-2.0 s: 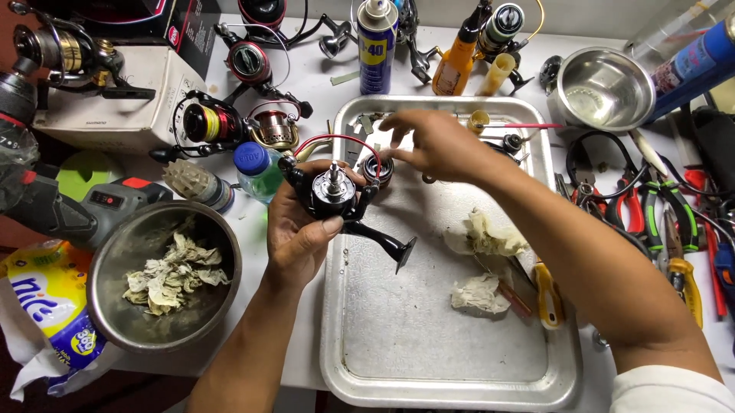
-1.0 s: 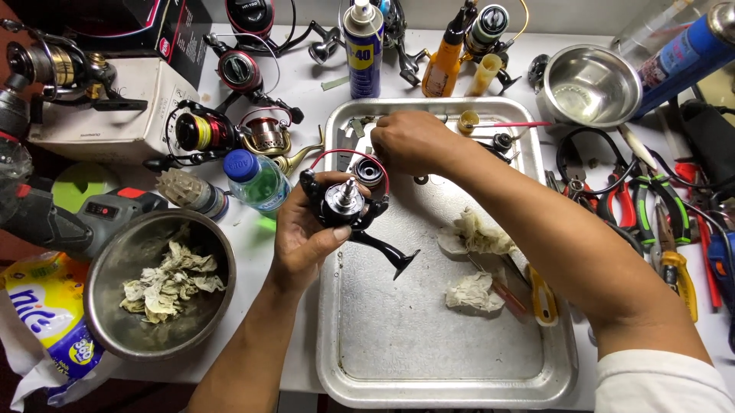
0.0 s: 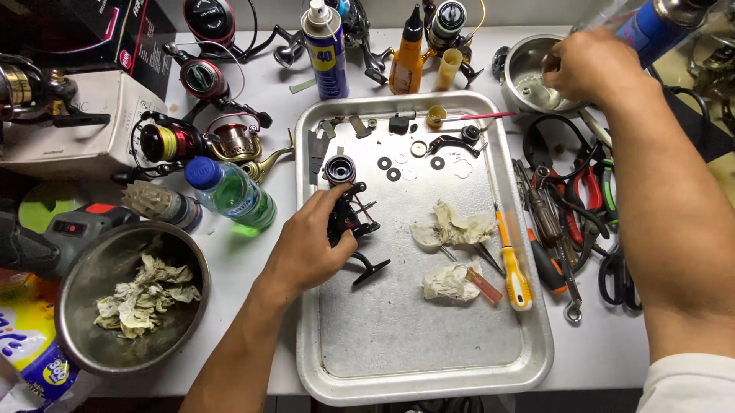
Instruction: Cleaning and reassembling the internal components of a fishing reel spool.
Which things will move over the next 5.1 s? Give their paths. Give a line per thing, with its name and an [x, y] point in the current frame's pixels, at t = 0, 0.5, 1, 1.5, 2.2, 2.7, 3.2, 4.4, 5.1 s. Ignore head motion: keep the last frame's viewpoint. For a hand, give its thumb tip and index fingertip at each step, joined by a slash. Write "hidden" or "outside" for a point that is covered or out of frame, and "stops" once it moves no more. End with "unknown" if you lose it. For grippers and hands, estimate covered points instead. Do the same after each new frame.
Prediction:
black spinning reel body with red bail: [347, 218] [349, 222] [349, 224] [343, 231] stops
small shiny steel bowl: [541, 75] [548, 79] [544, 83] [436, 264] [412, 334] [415, 320] stops
tiny metal bearing: [526, 91] [526, 91] [526, 91] [526, 91] [526, 91] [526, 91] [526, 91] hidden [424, 285]
left hand: [348, 235]/[352, 185] [357, 233]/[347, 185] [359, 234]/[349, 183] [358, 220]/[353, 192] [394, 255]/[390, 254] [405, 271]/[392, 264] [406, 300]/[420, 267] [408, 278]/[414, 257] [418, 302]/[417, 288]
right hand: [552, 75]/[552, 67] [582, 78]/[616, 80] [590, 76]/[591, 87] [474, 236]/[466, 215] [441, 292]/[425, 279] [437, 279]/[446, 246] [463, 305]/[441, 275] [414, 324]/[422, 320] [429, 301]/[430, 286]

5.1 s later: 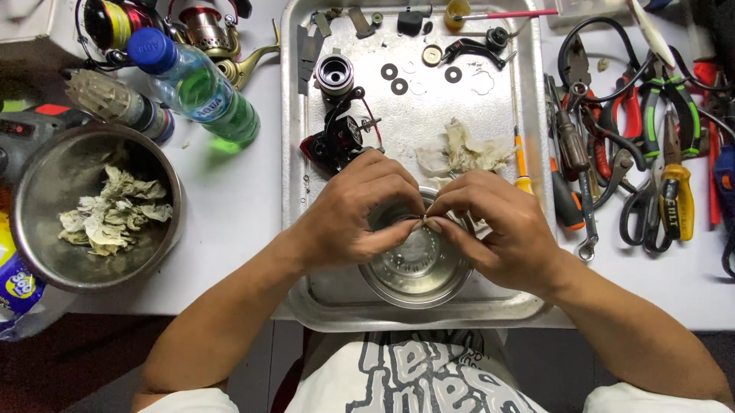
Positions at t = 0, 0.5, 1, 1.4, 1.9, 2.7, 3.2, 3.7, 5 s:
tiny metal bearing: [424, 218] [404, 214] [405, 214] [405, 217] [406, 219] [403, 220] [405, 224] hidden hidden
left hand: [418, 228]/[417, 212] [402, 219]/[403, 206] [403, 222]/[403, 209] [407, 225]/[408, 211] [403, 228]/[408, 211] [401, 228]/[405, 211] [403, 235]/[405, 219] [412, 234]/[402, 220] [396, 208]/[403, 185]
right hand: [429, 227]/[433, 210] [458, 260]/[435, 229] [465, 263]/[433, 227] [458, 272]/[425, 224] [464, 279]/[428, 227] [462, 281]/[419, 231] [459, 226]/[440, 200] [445, 207]/[437, 182] [418, 227]/[428, 232]

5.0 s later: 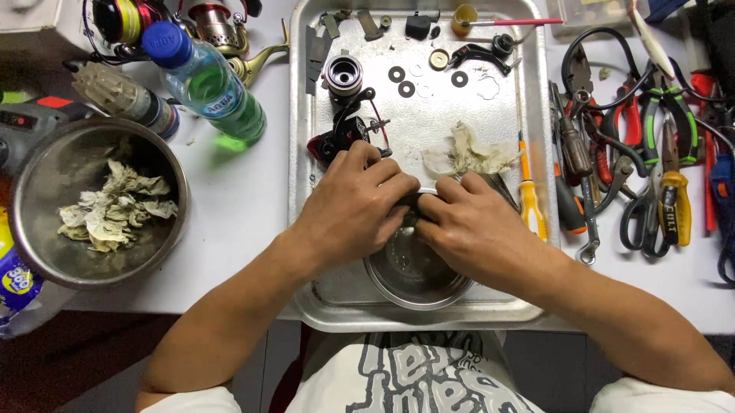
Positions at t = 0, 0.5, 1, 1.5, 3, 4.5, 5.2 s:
left hand: [405, 207]/[413, 184] [406, 203]/[410, 191] [406, 202]/[410, 190] [407, 203]/[413, 189] [415, 233]/[436, 166] stops
right hand: [426, 227]/[436, 232] [418, 234]/[425, 236] [415, 236]/[419, 238] [419, 233]/[420, 231] [469, 286]/[445, 230] [490, 301]/[437, 234] [485, 301]/[435, 231]

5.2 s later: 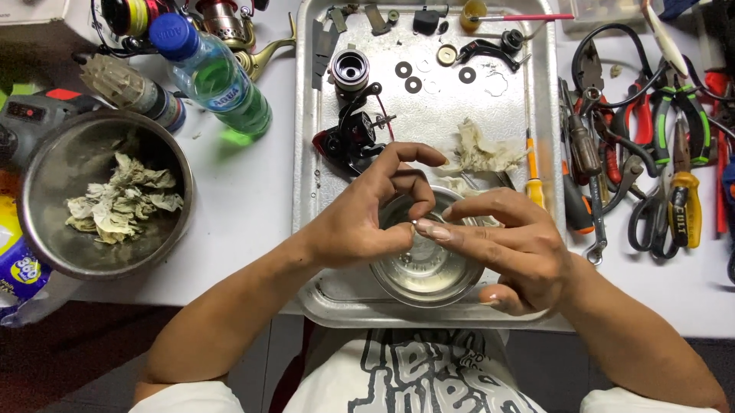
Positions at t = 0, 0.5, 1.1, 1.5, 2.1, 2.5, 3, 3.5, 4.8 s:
tiny metal bearing: [413, 223] [411, 222] [414, 217] [413, 213] [411, 210] stops
left hand: [413, 230]/[443, 167] [412, 230]/[440, 168] [411, 226]/[435, 161] [407, 223]/[430, 158] [403, 216]/[427, 154] [405, 216]/[428, 155] [402, 219]/[425, 159] [404, 218]/[427, 156] [404, 211]/[421, 155]
right hand: [488, 301]/[438, 230] [484, 305]/[435, 236] [495, 302]/[445, 230] [491, 302]/[440, 235] [487, 303]/[437, 229] [499, 298]/[440, 230] [491, 298]/[440, 230] [491, 303]/[441, 233] [472, 302]/[424, 231]

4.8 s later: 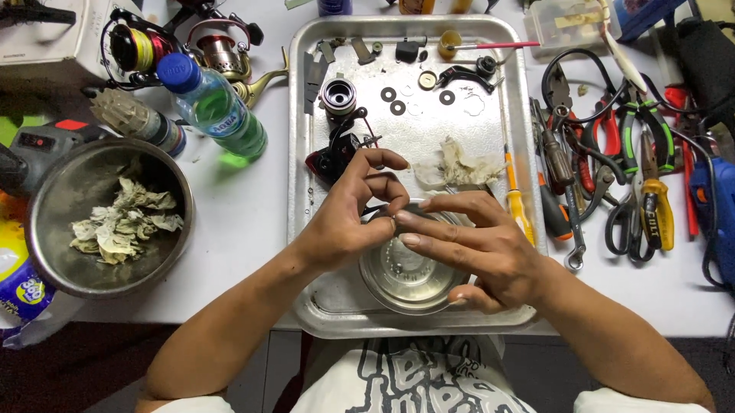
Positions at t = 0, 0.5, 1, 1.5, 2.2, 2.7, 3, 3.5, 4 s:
right hand: [454, 303]/[409, 240] [454, 302]/[407, 236] [451, 305]/[404, 241] [460, 305]/[411, 240] [453, 327]/[409, 242] [457, 326]/[412, 247] [455, 331]/[409, 252] [457, 324]/[408, 243] [461, 322]/[416, 246]

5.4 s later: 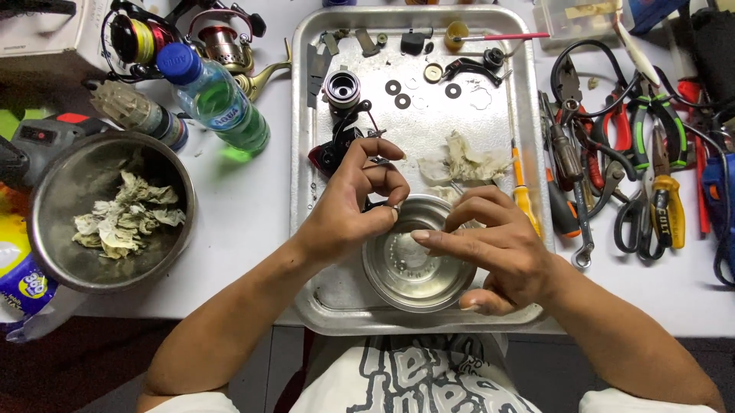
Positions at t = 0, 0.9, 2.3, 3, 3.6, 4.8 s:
tiny metal bearing: [395, 208] [429, 219] hidden [428, 214] [422, 205] hidden
crumpled white tissue wad: [447, 193] [447, 193] [447, 193] [447, 193] [471, 197] [442, 193]
left hand: [390, 215]/[399, 160] [425, 224]/[423, 166] [400, 194]/[397, 159] [424, 223]/[427, 185] [418, 214]/[416, 170] [427, 211]/[413, 161]
right hand: [471, 303]/[422, 234] [433, 227]/[441, 208] [419, 245]/[424, 238] [436, 215]/[434, 205] [484, 198]/[486, 180] [443, 213]/[437, 168]

